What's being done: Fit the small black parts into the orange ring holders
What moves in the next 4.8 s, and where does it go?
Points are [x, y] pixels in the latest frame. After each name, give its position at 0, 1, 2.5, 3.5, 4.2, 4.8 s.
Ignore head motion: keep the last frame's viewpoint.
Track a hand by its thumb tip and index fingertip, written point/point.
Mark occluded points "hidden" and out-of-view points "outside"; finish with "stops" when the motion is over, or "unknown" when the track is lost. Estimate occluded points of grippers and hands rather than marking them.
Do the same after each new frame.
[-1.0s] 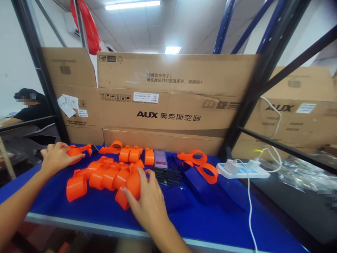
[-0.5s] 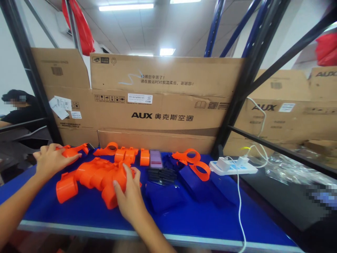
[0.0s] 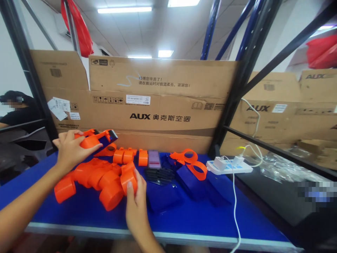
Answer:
orange ring holder: [94, 141] [140, 159] [168, 163] [162, 169] [162, 179] [161, 183]
orange ring holder: [128, 179] [150, 193] stops
orange ring holder: [111, 195] [111, 195] [111, 195] [105, 183] stops
small black roller: [113, 135] [163, 149] [187, 154] [180, 153] [166, 152] [162, 154]
left hand: [99, 144]/[87, 142] [145, 165]/[135, 157] [128, 162]/[127, 151] [106, 189]/[107, 164] [163, 156]/[161, 149] [160, 159]/[156, 151]
right hand: [133, 183]/[137, 170] [155, 149]/[155, 146] [180, 154]/[180, 151] [173, 155]/[173, 151] [164, 158]/[162, 152] [167, 164]/[167, 166]

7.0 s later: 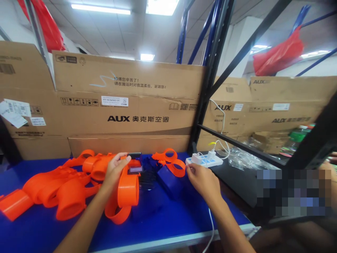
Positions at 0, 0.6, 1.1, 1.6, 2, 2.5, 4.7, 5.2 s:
orange ring holder: [128, 186] [136, 188] [135, 190] [135, 191] [133, 184] [138, 187] [127, 184] [131, 185]
small black roller: [135, 155] [137, 155] [134, 158] [134, 159] [130, 155] [132, 157] [128, 155] [133, 155]
left hand: [130, 156]/[129, 153] [136, 159]/[134, 155] [137, 161]/[136, 159] [137, 161]/[136, 158] [132, 155]/[132, 154] [135, 157]/[135, 155] [126, 153]/[126, 159] [131, 153]/[134, 153]
right hand: [185, 165]/[185, 167] [143, 163]/[142, 150] [142, 167]/[141, 152] [142, 166]/[139, 153] [143, 163]/[139, 151] [143, 164]/[138, 155] [160, 156]/[160, 157] [137, 160]/[134, 150]

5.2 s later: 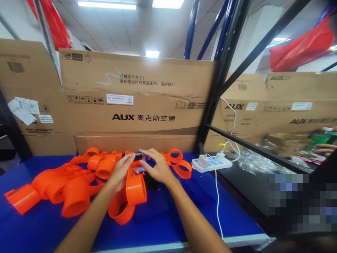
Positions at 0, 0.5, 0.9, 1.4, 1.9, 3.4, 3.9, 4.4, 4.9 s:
orange ring holder: [135, 186] [137, 178] [134, 178] [131, 178] [143, 179] hidden hidden [134, 170] [154, 153]
small black roller: [137, 156] [144, 149] [158, 162] hidden hidden hidden hidden hidden hidden
thin metal blade: hidden hidden hidden [136, 151] [145, 154] [155, 155] [144, 179] hidden hidden
right hand: [142, 161]/[139, 151] [150, 154]/[147, 149] [157, 161]/[156, 160] [153, 155]/[150, 154] [148, 152]/[147, 155] [158, 155]/[158, 158] [152, 177]/[152, 181] [147, 165]/[141, 154] [156, 152]/[155, 143]

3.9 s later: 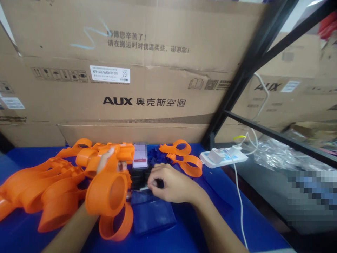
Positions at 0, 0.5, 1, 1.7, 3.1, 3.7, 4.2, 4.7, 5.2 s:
orange ring holder: hidden [130, 178] [159, 157] [158, 152] [130, 162] [111, 165] [109, 168] [109, 176] hidden
orange ring holder: [60, 206] [60, 206] [60, 206] [66, 200] [54, 210] stops
orange ring holder: hidden hidden hidden hidden [47, 137] [63, 144] [82, 150] [86, 151] [131, 151]
blue plastic strip: hidden hidden hidden hidden [73, 148] [86, 156] [100, 159] [104, 159] [123, 160]
right hand: [154, 186]/[155, 192] [148, 177]/[140, 158] [162, 159]/[160, 142] [163, 149]/[160, 138] [134, 152]/[128, 150] [114, 153]/[117, 159] [113, 153]/[114, 154] [117, 158]/[113, 160] [148, 134]/[147, 132]

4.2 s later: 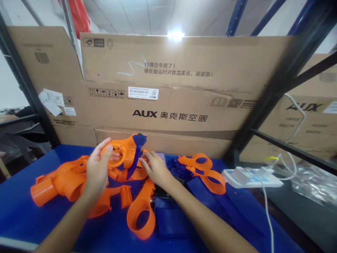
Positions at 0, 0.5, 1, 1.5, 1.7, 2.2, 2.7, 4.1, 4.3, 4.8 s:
orange ring holder: [138, 171] [137, 178] hidden hidden hidden hidden hidden hidden hidden hidden
orange ring holder: [121, 153] [123, 154] [161, 159] [176, 189] [172, 188] [173, 195] [171, 198] [149, 182] stops
blue plastic strip: [134, 162] [136, 162] [153, 165] [173, 169] [171, 168] [172, 174] [170, 177] [180, 204] [181, 207] [178, 221]
left hand: [111, 146]/[109, 138] [115, 148]/[112, 141] [159, 159]/[158, 146] [168, 162]/[167, 156] [165, 161]/[166, 157] [167, 164]/[166, 160] [167, 166]/[167, 160] [144, 152]/[149, 164] [144, 152]/[150, 165] [144, 152]/[151, 167]
right hand: [142, 158]/[142, 160] [144, 163]/[141, 164] [176, 146]/[173, 143] [175, 161]/[171, 158] [177, 163]/[175, 165] [178, 170]/[180, 174] [177, 172]/[182, 178] [185, 185]/[176, 175] [186, 191]/[177, 185] [185, 211]/[190, 207]

